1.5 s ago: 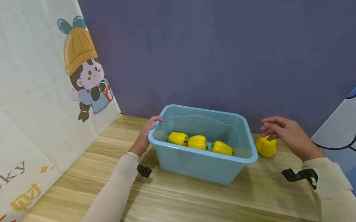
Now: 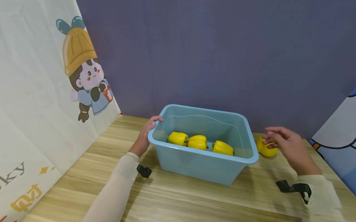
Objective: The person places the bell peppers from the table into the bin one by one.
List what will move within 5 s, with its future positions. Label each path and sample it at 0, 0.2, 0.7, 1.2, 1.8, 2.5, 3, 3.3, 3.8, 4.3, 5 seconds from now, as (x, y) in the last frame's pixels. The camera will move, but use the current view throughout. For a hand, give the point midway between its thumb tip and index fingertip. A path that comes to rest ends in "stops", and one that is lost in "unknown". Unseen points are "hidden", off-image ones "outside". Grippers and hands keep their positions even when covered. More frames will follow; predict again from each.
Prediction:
right hand: (270, 132) (270, 133) (277, 136) (282, 138) (286, 141) (283, 142) (280, 139) (277, 139) (275, 140) stops

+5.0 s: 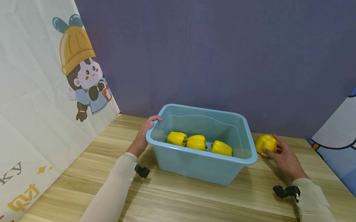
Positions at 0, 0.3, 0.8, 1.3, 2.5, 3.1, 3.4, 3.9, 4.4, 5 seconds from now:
yellow bell pepper: (266, 146) (267, 146) (268, 146) (269, 146) (270, 145) (272, 143) (272, 143) (271, 143) (271, 142) (270, 137)
right hand: (273, 141) (274, 142) (275, 143) (277, 142) (280, 143) (284, 143) (284, 143) (284, 143) (283, 143) (278, 138)

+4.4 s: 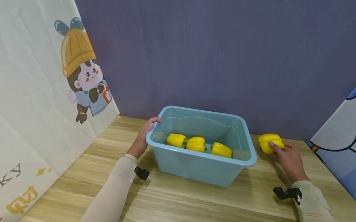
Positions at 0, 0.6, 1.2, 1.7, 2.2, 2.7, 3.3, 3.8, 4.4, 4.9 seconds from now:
yellow bell pepper: (270, 144) (269, 139) (268, 135) (266, 129) (267, 126) (268, 124) (266, 123) (263, 123) (258, 117) (253, 113)
right hand: (282, 144) (277, 140) (279, 136) (279, 131) (279, 128) (282, 126) (280, 125) (276, 125) (271, 119) (265, 113)

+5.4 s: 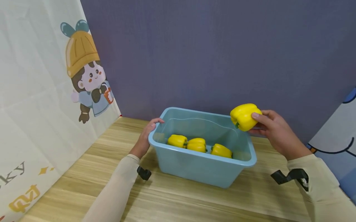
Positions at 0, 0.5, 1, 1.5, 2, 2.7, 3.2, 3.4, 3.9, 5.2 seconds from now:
yellow bell pepper: (246, 117) (241, 117) (236, 117) (229, 114) (221, 112) (216, 115) (212, 151) (212, 151) hidden hidden
right hand: (257, 115) (253, 112) (248, 111) (241, 108) (231, 108) (225, 110) (224, 109) (224, 111) (226, 113) (251, 121)

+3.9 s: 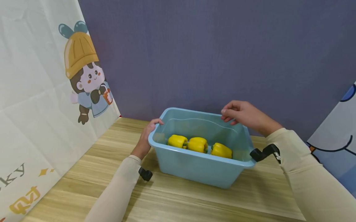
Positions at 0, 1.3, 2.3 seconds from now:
right hand: (225, 113) (249, 121) (261, 139)

